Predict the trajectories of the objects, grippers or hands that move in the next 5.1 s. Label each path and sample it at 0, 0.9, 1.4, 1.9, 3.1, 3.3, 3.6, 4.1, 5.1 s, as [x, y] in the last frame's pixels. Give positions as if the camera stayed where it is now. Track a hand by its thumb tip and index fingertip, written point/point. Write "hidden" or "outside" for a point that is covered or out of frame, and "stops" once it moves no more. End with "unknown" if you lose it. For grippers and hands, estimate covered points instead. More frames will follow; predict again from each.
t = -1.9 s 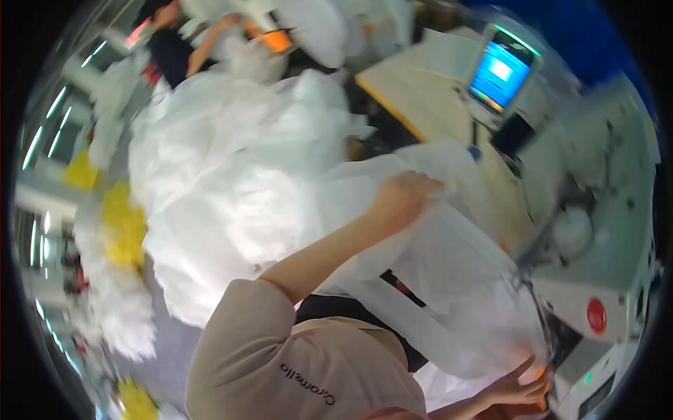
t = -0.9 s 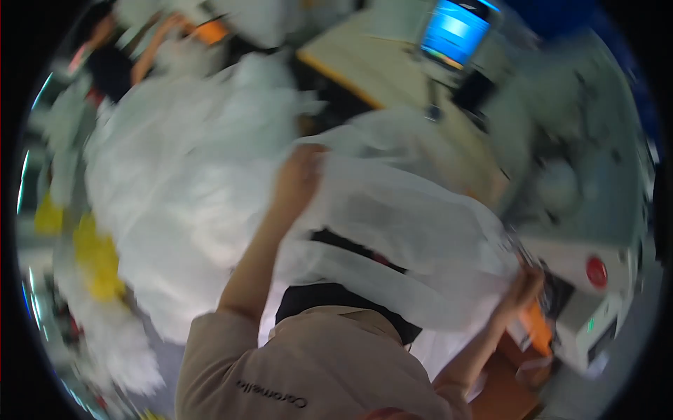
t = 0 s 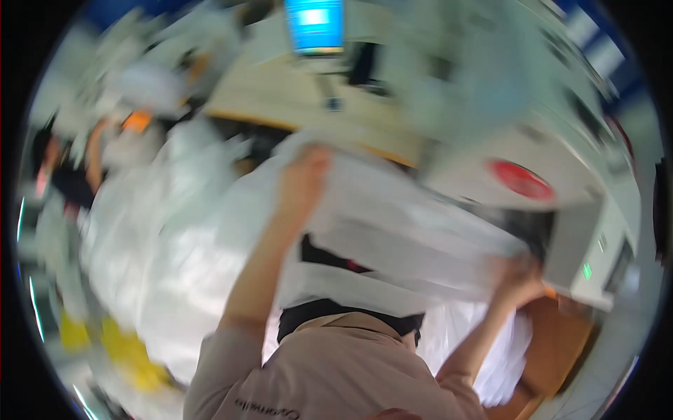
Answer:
white sheer fabric piece: [400, 231] [344, 220] [365, 230] [429, 239] [435, 201] [422, 212] [433, 249] [373, 256] hidden
white sheer fabric piece: hidden hidden hidden hidden [227, 197] [228, 204] [221, 213] [249, 234] [360, 224]
left hand: [319, 165]/[326, 156] [272, 205]/[270, 198] [246, 212]/[254, 193] [321, 182]/[338, 176] [272, 168]/[263, 153] [206, 249]/[200, 241] [183, 258]/[181, 249] [251, 290]/[249, 272] [353, 186]/[363, 178]
right hand: [528, 250]/[533, 251] [480, 194]/[484, 174] [479, 221]/[489, 212] [523, 258]/[527, 258] [541, 234]/[554, 233] [528, 243]/[547, 239] [524, 260]/[547, 255] [284, 266]/[275, 237] [475, 232]/[476, 227]

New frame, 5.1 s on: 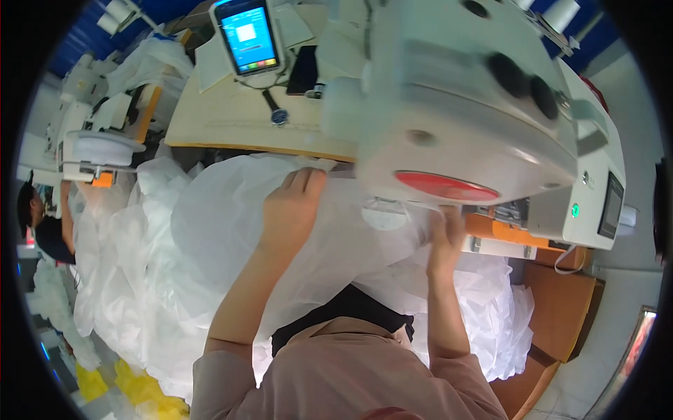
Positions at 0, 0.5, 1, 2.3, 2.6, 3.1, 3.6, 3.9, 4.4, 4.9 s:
white sheer fabric piece: [321, 231] [324, 236] [279, 223] [323, 218] [322, 222] [316, 237] [372, 249] [353, 226] [329, 209] [327, 215]
left hand: [304, 195]/[311, 185] [265, 273]/[261, 264] [172, 224]/[174, 211] [265, 218]/[268, 213] [226, 221]/[224, 213] [208, 222]/[196, 212] [231, 192]/[242, 182] [253, 172]/[260, 165] [235, 185]/[233, 177] [226, 208]/[229, 196]
right hand: [441, 218]/[441, 212] [451, 330]/[451, 326] [422, 199]/[430, 183] [449, 197]/[456, 189] [461, 193]/[460, 181] [434, 200]/[440, 193] [493, 239]/[499, 235] [496, 208]/[499, 208] [464, 186]/[471, 176] [444, 196]/[447, 190]

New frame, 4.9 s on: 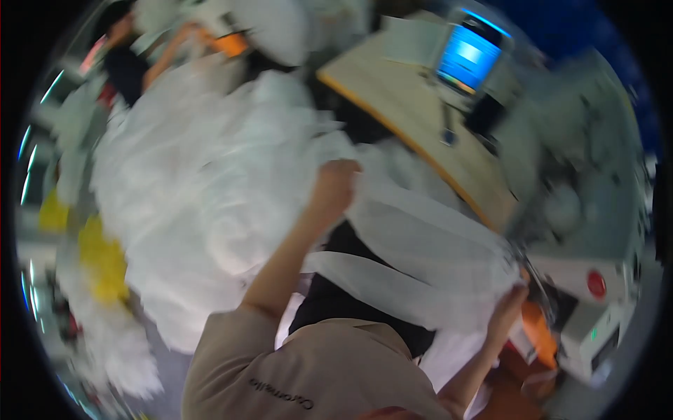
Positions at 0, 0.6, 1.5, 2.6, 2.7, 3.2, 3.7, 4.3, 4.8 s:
white sheer fabric piece: [426, 247] [460, 269] [433, 242] [469, 293] [479, 298] [443, 274] hidden hidden hidden
white sheer fabric piece: hidden hidden [272, 170] [281, 248] [279, 260] [270, 257] [391, 294] [448, 275] [446, 258]
left hand: [347, 181]/[358, 172] [363, 181]/[383, 168] [259, 140]/[260, 129] [282, 324]/[280, 318] [289, 338]/[287, 332] [246, 298]/[246, 286] [460, 270]/[468, 265] [456, 219]/[464, 218] [374, 162]/[387, 153]
right hand: [513, 288]/[515, 285] [521, 306]/[522, 303] [458, 302]/[489, 298] [471, 349]/[477, 340] [460, 354]/[461, 344] [274, 287]/[277, 273] [477, 297]/[468, 295] [515, 287]/[508, 289] [522, 280]/[539, 275]

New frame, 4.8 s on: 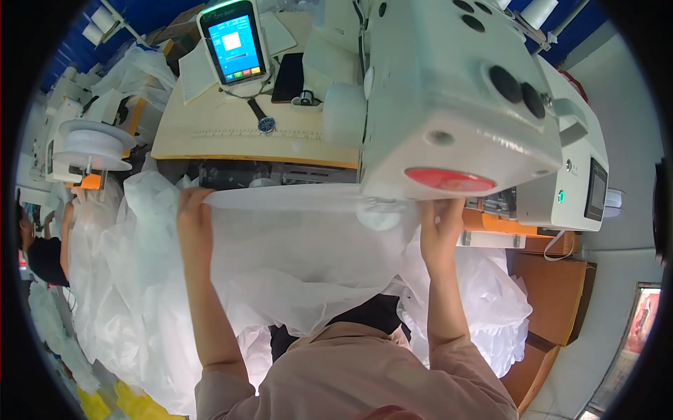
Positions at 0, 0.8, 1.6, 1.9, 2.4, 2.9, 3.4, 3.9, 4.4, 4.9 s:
white sheer fabric piece: [310, 241] [382, 254] [304, 254] [294, 246] [307, 239] [387, 254] [350, 244] [301, 258] [318, 249] [341, 261]
left hand: [205, 208]/[209, 193] [247, 201]/[255, 182] [230, 223]/[230, 218] [213, 214]/[212, 211] [200, 205]/[201, 196] [261, 209]/[276, 198] [280, 193]/[285, 187] [200, 303]/[194, 281] [278, 226]/[279, 208] [243, 209]/[253, 199]
right hand: [423, 197]/[440, 180] [476, 236]/[471, 234] [455, 186]/[455, 178] [435, 184]/[437, 181] [433, 205]/[437, 192] [489, 230]/[488, 232] [489, 214]/[498, 212] [432, 200]/[437, 192] [435, 198]/[438, 180] [455, 238]/[458, 229]

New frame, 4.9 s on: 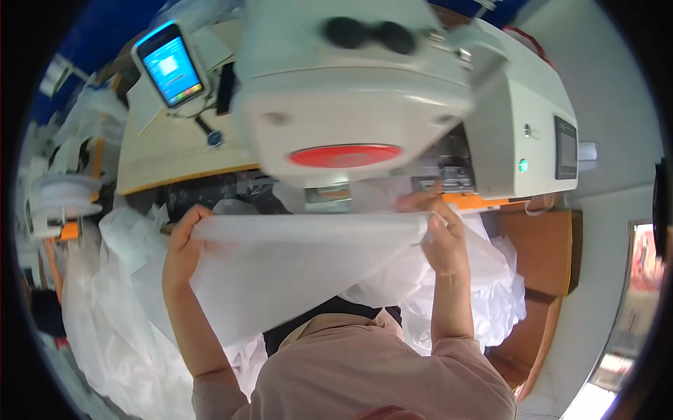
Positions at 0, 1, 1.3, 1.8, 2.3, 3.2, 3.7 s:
white sheer fabric piece: [300, 262] [311, 234] [342, 225] [307, 238] [325, 252] [232, 306] [232, 306]
white sheer fabric piece: hidden hidden hidden [162, 315] [173, 323] [176, 356] [220, 330]
left hand: [204, 229]/[211, 218] [221, 266]/[206, 262] [330, 263]/[331, 256] [188, 316]/[179, 317] [193, 355]/[188, 354] [184, 383]/[182, 384] [202, 332]/[197, 327]
right hand: [417, 217]/[419, 206] [472, 176]/[475, 167] [485, 165]/[485, 167] [463, 177]/[472, 170] [445, 191]/[446, 179] [181, 336]/[162, 332] [225, 241]/[232, 248]

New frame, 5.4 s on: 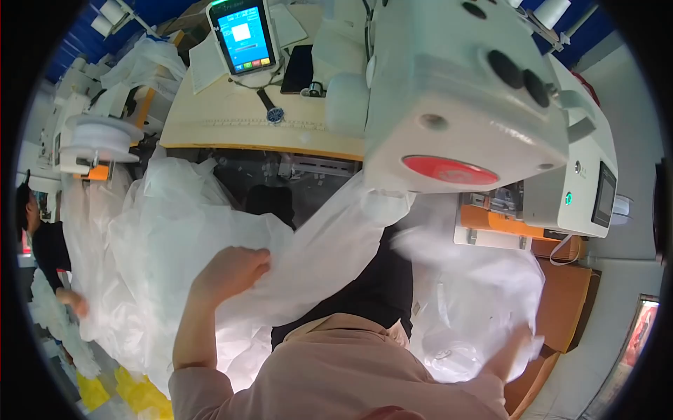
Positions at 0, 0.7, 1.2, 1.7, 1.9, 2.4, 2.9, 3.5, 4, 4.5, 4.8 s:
white sheer fabric piece: [473, 299] [520, 305] [520, 305] [520, 305] [520, 305] [520, 305] [520, 305] hidden hidden hidden hidden
white sheer fabric piece: [300, 252] [305, 241] [384, 236] [341, 246] [343, 250] [294, 255] [343, 241] [372, 226] [336, 264] [302, 259] [300, 257]
left hand: [266, 267]/[260, 265] [196, 229]/[196, 224] [283, 185]/[291, 183] [288, 241]/[285, 235] [291, 265]/[289, 262] [225, 240]/[225, 236] [229, 205]/[233, 192] [283, 180]/[287, 176] [299, 278]/[293, 280] [216, 249]/[217, 245] [205, 248]/[205, 235]
right hand: [519, 311]/[522, 311] [427, 196]/[433, 184] [491, 221]/[501, 217] [469, 204]/[479, 195] [468, 187]/[473, 176] [445, 181]/[451, 169] [450, 218]/[454, 210] [493, 216]/[499, 212] [451, 203]/[458, 190] [444, 191]/[450, 183] [430, 193]/[434, 182]

